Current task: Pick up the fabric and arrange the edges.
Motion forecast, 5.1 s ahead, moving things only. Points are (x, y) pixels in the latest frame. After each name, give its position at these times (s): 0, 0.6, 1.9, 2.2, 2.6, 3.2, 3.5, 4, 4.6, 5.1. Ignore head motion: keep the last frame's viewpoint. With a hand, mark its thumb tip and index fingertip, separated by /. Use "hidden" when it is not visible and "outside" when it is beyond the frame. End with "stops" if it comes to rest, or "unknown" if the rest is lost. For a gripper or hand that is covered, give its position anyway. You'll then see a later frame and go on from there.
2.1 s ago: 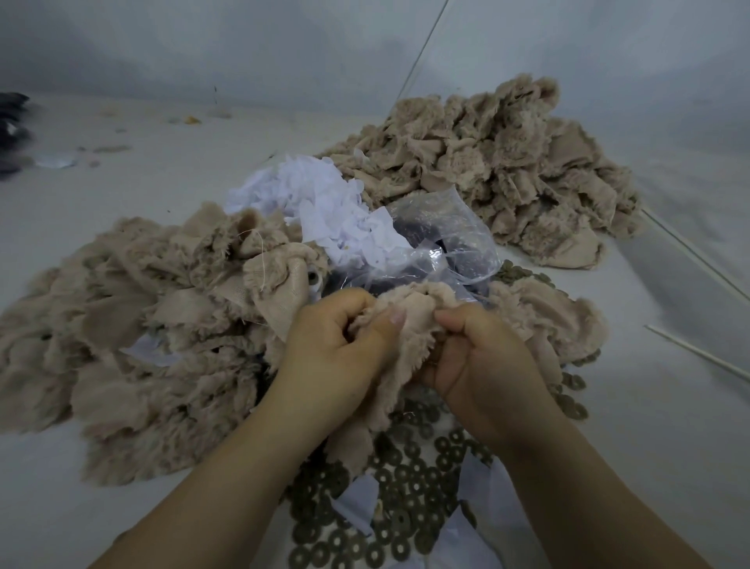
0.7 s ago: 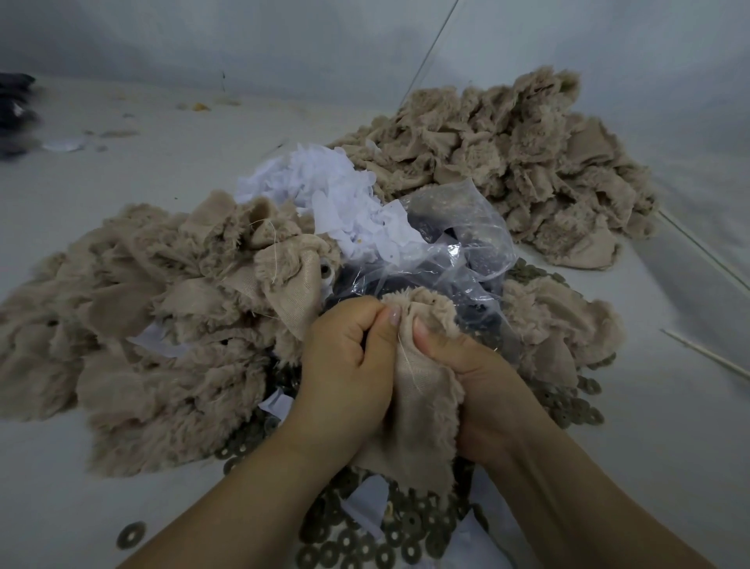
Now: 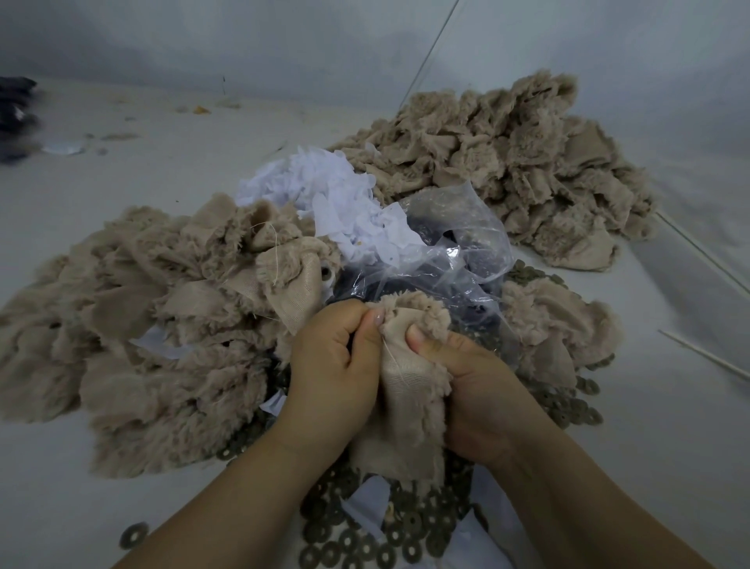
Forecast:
beige plush fabric piece: (410, 387) (419, 381) (409, 383) (405, 382) (408, 390) (430, 390) (424, 372) (423, 378) (427, 376) (429, 372)
left hand: (372, 308)/(369, 353) (402, 326)/(399, 345) (397, 338)/(389, 352) (390, 327)/(390, 350) (396, 325)/(394, 351) (416, 351)/(397, 365) (392, 339)/(385, 346) (389, 336)/(396, 337) (414, 339)/(386, 353) (410, 340)/(404, 354)
right hand: (405, 330)/(372, 325) (434, 299)/(382, 320) (418, 317)/(389, 325) (415, 321)/(381, 320) (416, 330)/(380, 327) (427, 304)/(390, 320) (433, 309)/(383, 311) (429, 325)/(400, 321) (419, 309)/(380, 323) (476, 268)/(443, 291)

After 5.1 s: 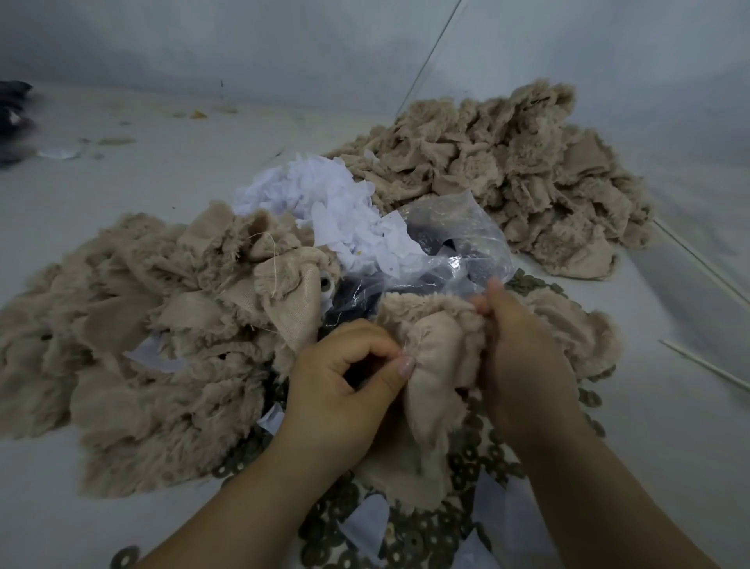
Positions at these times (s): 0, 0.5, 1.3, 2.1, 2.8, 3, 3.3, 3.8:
beige plush fabric piece: (431, 387) (429, 386) (428, 389) (419, 397) stops
left hand: (412, 355)/(405, 369) (407, 346)/(406, 360) (406, 341)/(405, 359) (406, 350)/(405, 360) (412, 351)/(406, 367) (408, 355)/(403, 372) (416, 354)/(404, 366) (405, 343)/(408, 366)
right hand: (477, 280)/(443, 302) (449, 257)/(438, 254) (450, 253)/(451, 256) (435, 370)/(434, 388) (425, 350)/(439, 366) (426, 351)/(427, 362) (421, 353)/(439, 388) (421, 357)/(418, 343)

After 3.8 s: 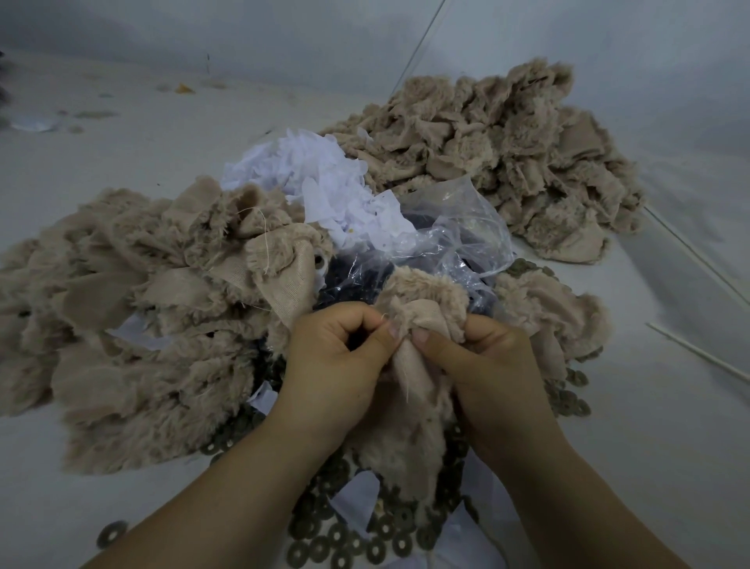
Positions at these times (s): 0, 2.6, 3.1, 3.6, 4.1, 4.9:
beige plush fabric piece: (412, 375) (440, 380) (437, 389) (426, 387) (424, 392) (426, 394)
left hand: (397, 321)/(399, 343) (423, 343)/(429, 342) (426, 333)/(428, 338) (396, 332)/(397, 326) (402, 328)/(409, 325) (407, 331)/(401, 332)
right hand: (412, 335)/(410, 320) (565, 355)/(569, 357) (430, 319)/(438, 304) (430, 320)/(425, 303) (427, 326)/(420, 309) (424, 316)/(412, 317)

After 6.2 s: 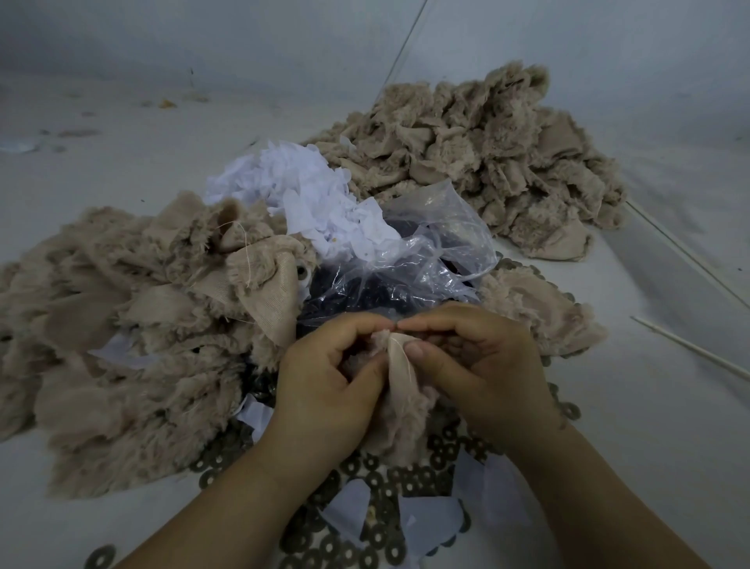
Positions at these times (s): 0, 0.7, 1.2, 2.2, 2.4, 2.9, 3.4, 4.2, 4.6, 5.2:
beige plush fabric piece: (401, 393) (411, 395) (412, 397) (427, 391) (420, 381) (417, 365) (415, 373) (412, 364) (403, 377) (399, 371)
small metal washer: hidden hidden hidden (424, 331) (418, 353) (417, 351) hidden hidden hidden hidden
left hand: (399, 341)/(414, 326) (378, 341)/(383, 330) (391, 341)/(393, 355) (376, 334)/(400, 325) (363, 334)/(399, 315) (356, 318)/(370, 311) (390, 324)/(405, 313) (383, 335)/(382, 350) (360, 330)/(375, 349) (367, 319)/(372, 342)
right hand: (407, 341)/(401, 320) (407, 351)/(408, 323) (399, 345)/(407, 340) (456, 303)/(439, 334) (442, 297)/(439, 368) (436, 330)/(402, 305) (416, 315)/(380, 320) (402, 325)/(367, 331) (403, 321)/(365, 327) (385, 331)/(355, 323)

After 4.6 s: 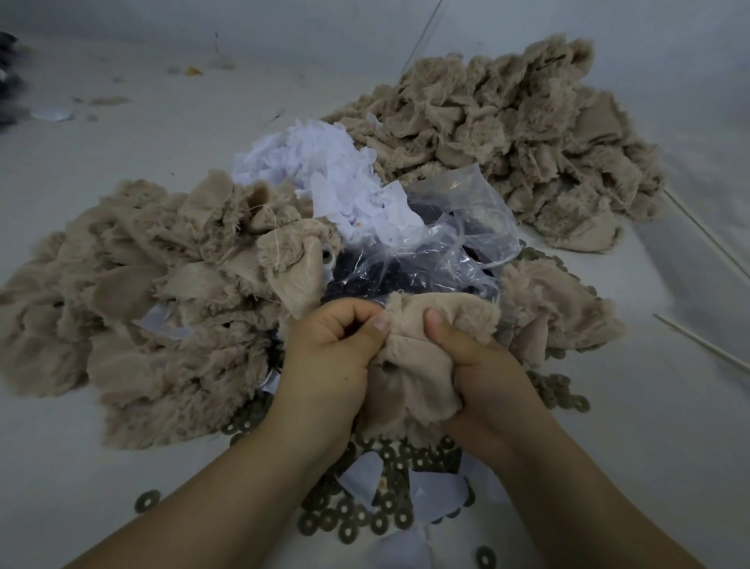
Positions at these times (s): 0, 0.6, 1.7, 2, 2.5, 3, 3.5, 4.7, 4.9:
beige plush fabric piece: (420, 364) (416, 358) (391, 375) (389, 393) (403, 370) (421, 379) (415, 382) (425, 394) (425, 396)
small metal washer: hidden hidden hidden (373, 368) (383, 345) hidden hidden hidden hidden
left hand: (381, 317)/(394, 336) (388, 306)/(392, 330) (393, 323)/(387, 335) (401, 331)/(394, 341) (399, 306)/(397, 317) (419, 323)/(406, 339) (420, 329)/(405, 339) (423, 342)/(414, 345) (422, 346)/(418, 348)
right hand: (422, 310)/(385, 313) (405, 320)/(375, 309) (476, 280)/(468, 319) (439, 321)/(431, 321) (436, 367)/(429, 362) (427, 340)/(419, 353) (459, 323)/(426, 336) (436, 328)/(436, 345) (438, 332)/(435, 335)

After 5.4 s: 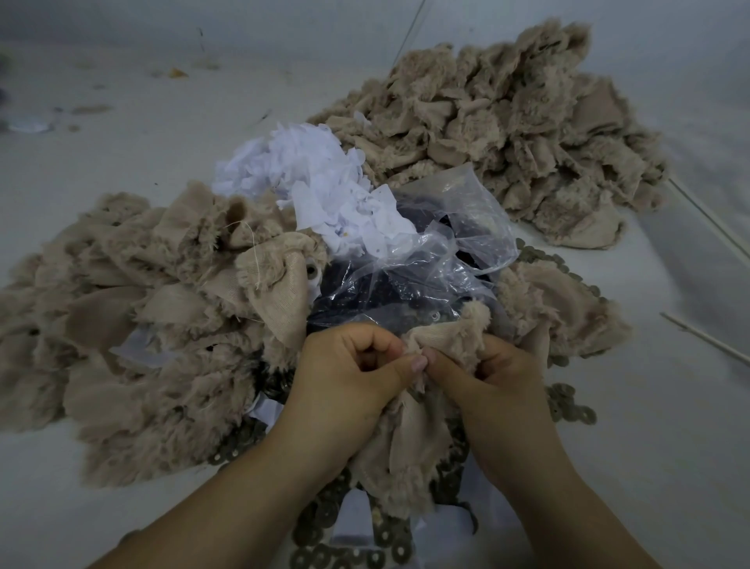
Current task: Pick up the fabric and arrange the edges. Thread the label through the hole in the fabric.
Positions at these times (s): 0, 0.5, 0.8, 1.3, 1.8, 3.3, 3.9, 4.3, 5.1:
beige plush fabric piece: (416, 417) (419, 417) (416, 407) (398, 403) (372, 367) (390, 362) (399, 418) (393, 434) (409, 437)
white label strip: hidden hidden hidden hidden (389, 225) (407, 262) (422, 314) (427, 377) (415, 401)
black plastic toy eye peg: hidden (426, 358) (421, 357) (420, 350) (380, 306) (436, 292) (410, 349) hidden hidden
left hand: (428, 355)/(415, 361) (419, 363)/(410, 366) (407, 356)/(400, 357) (361, 249)/(386, 238) (383, 217)/(384, 251) (346, 251)/(373, 236) (420, 308)/(425, 304) (409, 339)/(413, 350) (418, 332)/(410, 356)
right hand: (427, 353)/(420, 342) (430, 350)/(427, 347) (426, 351)/(471, 292) (419, 345)/(425, 313) (389, 294)/(403, 213) (432, 288)/(423, 277) (411, 334)/(407, 339) (419, 326)/(425, 316) (423, 325)/(424, 316)

